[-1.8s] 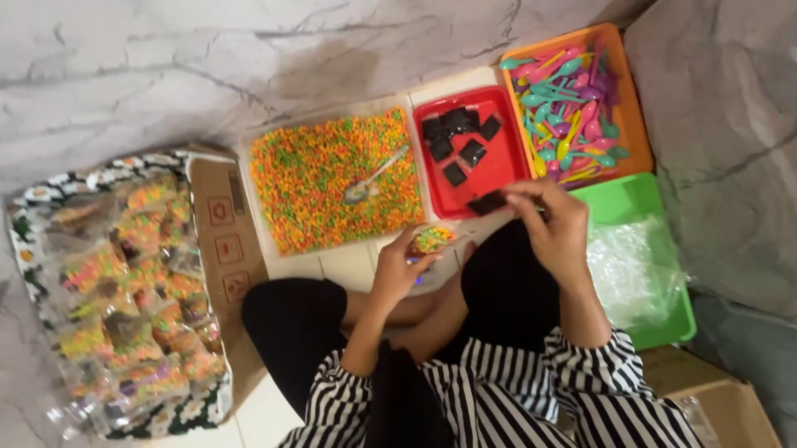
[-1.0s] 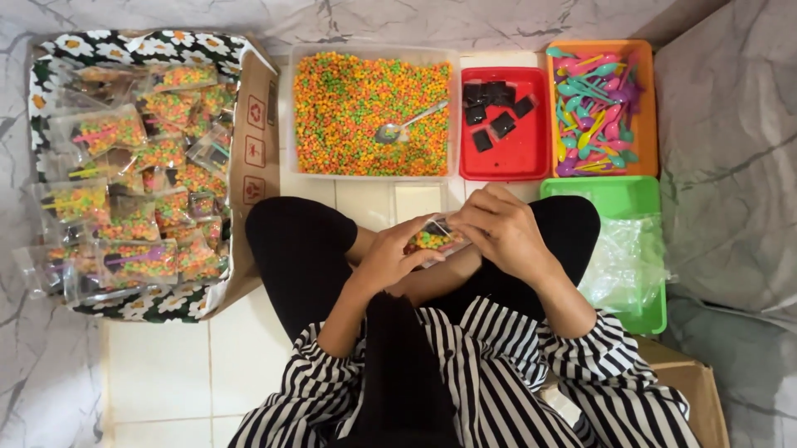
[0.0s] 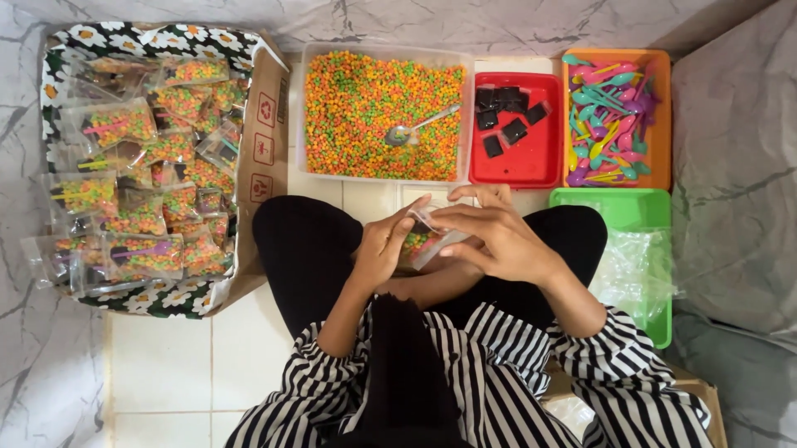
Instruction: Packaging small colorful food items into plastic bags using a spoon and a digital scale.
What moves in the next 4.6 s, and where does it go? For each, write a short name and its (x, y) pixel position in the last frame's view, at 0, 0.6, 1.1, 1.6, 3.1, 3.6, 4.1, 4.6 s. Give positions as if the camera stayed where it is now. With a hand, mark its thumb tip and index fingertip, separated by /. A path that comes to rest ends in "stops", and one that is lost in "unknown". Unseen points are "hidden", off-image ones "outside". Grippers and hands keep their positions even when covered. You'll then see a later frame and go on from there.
clear bag of colorful cereal: (426, 240) (421, 247) (423, 232) (426, 228) (435, 232) stops
left hand: (412, 216)/(427, 194) (426, 238)/(428, 223) (420, 223)/(421, 212) (428, 231)/(427, 219) (433, 230)/(433, 218) (426, 226)/(429, 212) (432, 227)/(431, 213) (433, 230)/(435, 217)
right hand: (444, 246)/(425, 222) (429, 240)/(409, 220) (442, 229)/(434, 195) (434, 231)/(440, 207) (440, 227)/(451, 213) (446, 223)/(465, 207) (435, 224)/(452, 208) (435, 229)/(455, 219)

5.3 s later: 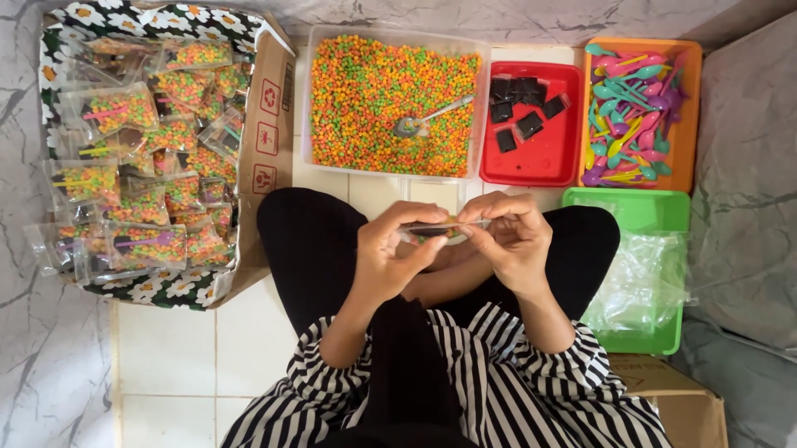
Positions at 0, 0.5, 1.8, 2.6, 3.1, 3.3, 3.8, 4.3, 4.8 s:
clear bag of colorful cereal: (442, 231) (441, 234) (160, 189) (168, 144) stops
dark chocolate sachet: (430, 230) (421, 233) (131, 211) hidden hidden hidden hidden hidden hidden
left hand: (446, 238)/(440, 218) (449, 234)/(439, 220) (88, 209)/(76, 211) (112, 105)/(75, 85) (367, 208)/(364, 185) (371, 203)/(370, 182) (374, 206)/(375, 189) (375, 210)/(374, 192) (447, 188)/(455, 167)
right hand: (462, 227)/(486, 216) (461, 230)/(485, 218) (493, 189)/(494, 177) (507, 200)/(508, 188) (572, 184)/(577, 175) (676, 224)/(682, 214) (624, 275)/(653, 261) (631, 279)/(641, 266) (733, 279)/(755, 260)

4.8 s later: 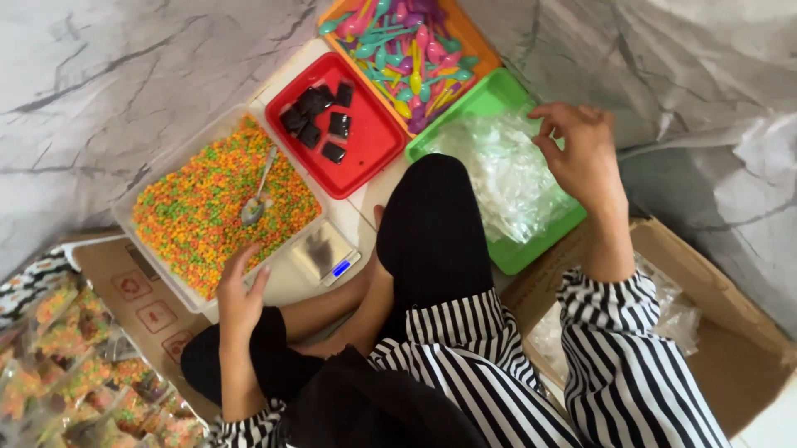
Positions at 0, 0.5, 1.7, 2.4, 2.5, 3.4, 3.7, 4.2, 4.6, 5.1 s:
small clear zip bag: (523, 127) (317, 266) (246, 319) (318, 227) (330, 212) (337, 203) (305, 248) (249, 285) (208, 296) (169, 304)
yellow plastic spoon: hidden hidden hidden hidden (436, 82) (331, 177) (286, 251) (258, 284) (206, 294) (169, 306)
metal spoon: (260, 188) (260, 188) (260, 188) (260, 188) (260, 188) (260, 188) (260, 188) (260, 188) (260, 188) (252, 205)
left hand: (267, 265)/(258, 245) (328, 269)/(306, 244) (287, 333)/(247, 264) (340, 238)/(315, 201) (352, 221)/(326, 185) (364, 215)/(333, 169) (337, 253)/(299, 213) (276, 274)/(243, 264) (231, 284)/(192, 278) (186, 290)/(149, 291)
right hand: (535, 145)/(530, 120) (338, 258)/(326, 255) (255, 325)/(274, 328) (412, 122)/(400, 114) (437, 91)/(431, 85) (360, 163)/(350, 145) (296, 240)/(290, 239) (259, 277)/(245, 281) (275, 192)/(266, 190) (262, 181)/(256, 177)

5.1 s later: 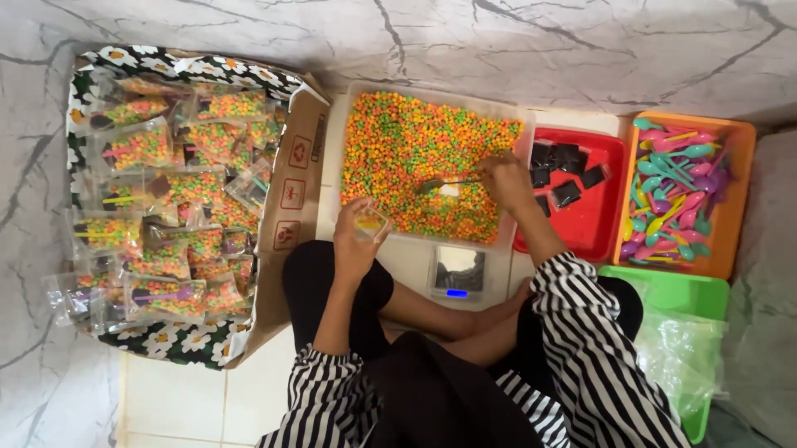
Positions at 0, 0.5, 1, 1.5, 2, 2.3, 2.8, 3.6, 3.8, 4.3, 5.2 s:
small clear zip bag: (370, 223) (359, 214) (402, 193) (392, 193) (384, 206) (407, 188) (399, 195) (424, 188) (446, 189) (412, 189) (408, 187)
yellow plastic spoon: (369, 224) (358, 218) hidden hidden hidden hidden (398, 197) (408, 198) (410, 198) (416, 198) hidden
metal spoon: (451, 182) (433, 185) (480, 157) (502, 209) (443, 183) (479, 162) (493, 154) (492, 174) (464, 192) (514, 156) (488, 167)
left hand: (392, 225)/(368, 198) (383, 220)/(351, 189) (417, 200)/(395, 165) (412, 198)/(385, 167) (406, 212)/(379, 179) (427, 198)/(400, 162) (421, 200)/(394, 168) (444, 210)/(419, 168) (465, 203)/(446, 163) (417, 173)/(399, 144) (430, 201)/(405, 162)
right hand: (483, 176)/(480, 167) (444, 179)/(435, 178) (516, 145)/(504, 140) (518, 188)/(515, 184) (468, 178)/(464, 177) (517, 153)/(514, 147) (524, 163)/(521, 155) (532, 168)/(531, 155) (471, 198)/(468, 186) (547, 169)/(539, 161) (531, 157)/(531, 144)

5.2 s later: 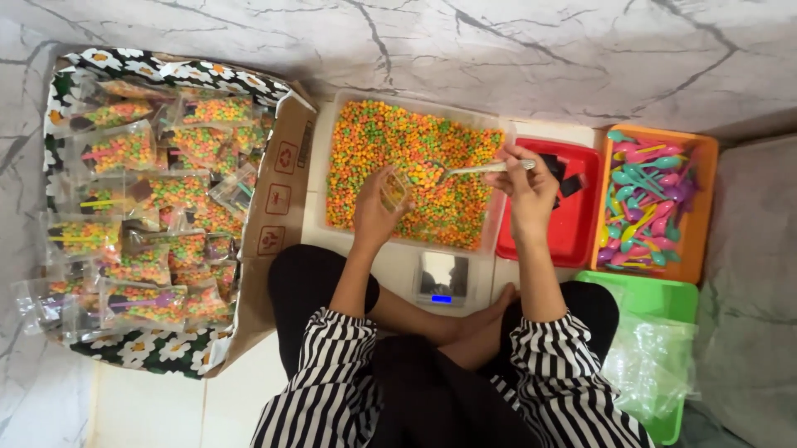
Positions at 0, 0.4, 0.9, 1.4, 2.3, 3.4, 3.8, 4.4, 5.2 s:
small clear zip bag: (394, 190) (426, 182) (395, 202) (392, 219) (447, 273) (447, 273) (447, 273) (463, 304) (487, 247)
yellow plastic spoon: hidden hidden (399, 205) (421, 239) (451, 286) (451, 286) (451, 286) (466, 306) (491, 249)
metal spoon: (471, 171) (433, 190) (481, 189) (458, 197) stops
left hand: (415, 203)/(390, 165) (443, 198)/(435, 158) (377, 187)/(369, 153) (405, 221)/(392, 185) (381, 286)/(371, 265) (383, 293)/(376, 273) (385, 294)/(380, 273) (453, 330)/(451, 276) (510, 270)/(494, 239)
right hand: (511, 160)/(510, 148) (439, 214)/(434, 195) (512, 199)/(510, 191) (474, 211)/(486, 187) (482, 283)/(486, 282) (513, 276)/(513, 270) (499, 281)/(502, 279) (482, 319)/(484, 317) (569, 197)/(570, 192)

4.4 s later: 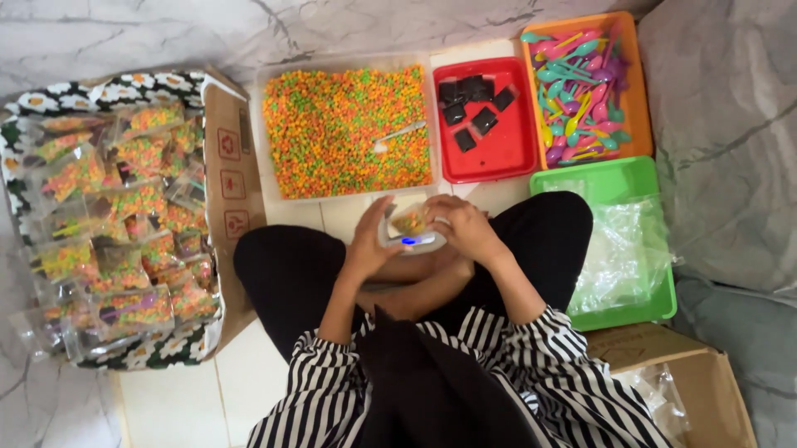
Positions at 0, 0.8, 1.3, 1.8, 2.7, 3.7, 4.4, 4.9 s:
small clear zip bag: (412, 221) (427, 168) (448, 154) (451, 153) (461, 154) (402, 240) (399, 248) (406, 256)
yellow plastic spoon: (413, 221) (429, 167) (448, 153) (451, 152) (459, 154) hidden hidden (397, 265)
dark chocolate sachet: (503, 98) (503, 98) (503, 103) (503, 104) (507, 84) (403, 236) hidden hidden
left hand: (411, 249)/(392, 197) (444, 176)/(426, 155) (464, 162)/(448, 140) (468, 161)/(452, 140) (473, 165)/(461, 142) (416, 256)/(406, 216) (411, 248)/(407, 229) (401, 247)/(398, 235)
right hand: (426, 225)/(428, 223) (504, 108)/(504, 103) (510, 95)/(513, 92) (513, 87)/(518, 88) (519, 82)/(520, 81) (427, 227)/(412, 234) (413, 249)/(398, 244) (412, 250)/(418, 235)

